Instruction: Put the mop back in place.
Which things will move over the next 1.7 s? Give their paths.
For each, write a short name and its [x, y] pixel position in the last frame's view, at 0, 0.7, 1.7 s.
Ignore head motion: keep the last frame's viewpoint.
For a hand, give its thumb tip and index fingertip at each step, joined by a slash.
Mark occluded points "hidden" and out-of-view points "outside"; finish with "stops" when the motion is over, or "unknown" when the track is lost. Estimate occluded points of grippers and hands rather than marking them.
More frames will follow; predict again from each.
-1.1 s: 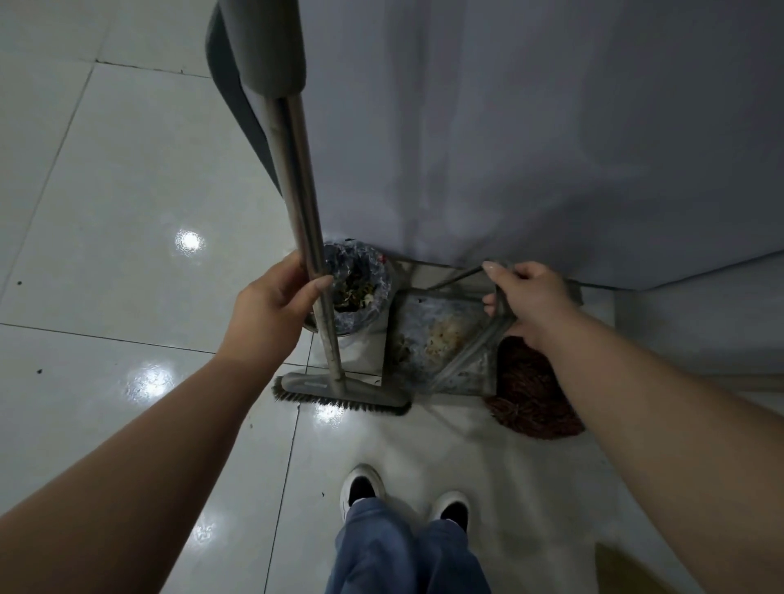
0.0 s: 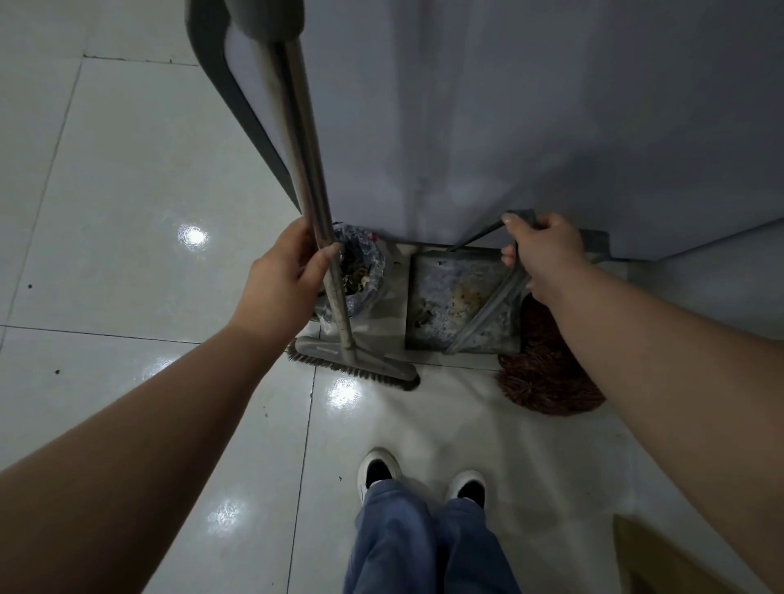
grey broom with metal handle: [318, 220] [478, 208] [545, 186]
grey long-handled dustpan: [466, 303] [504, 328] [504, 328]
left hand: [332, 242]/[332, 220] [450, 283]/[453, 262] [419, 239]/[443, 260]
right hand: [505, 209]/[514, 223] [449, 215]/[476, 213] [550, 133]/[574, 141]

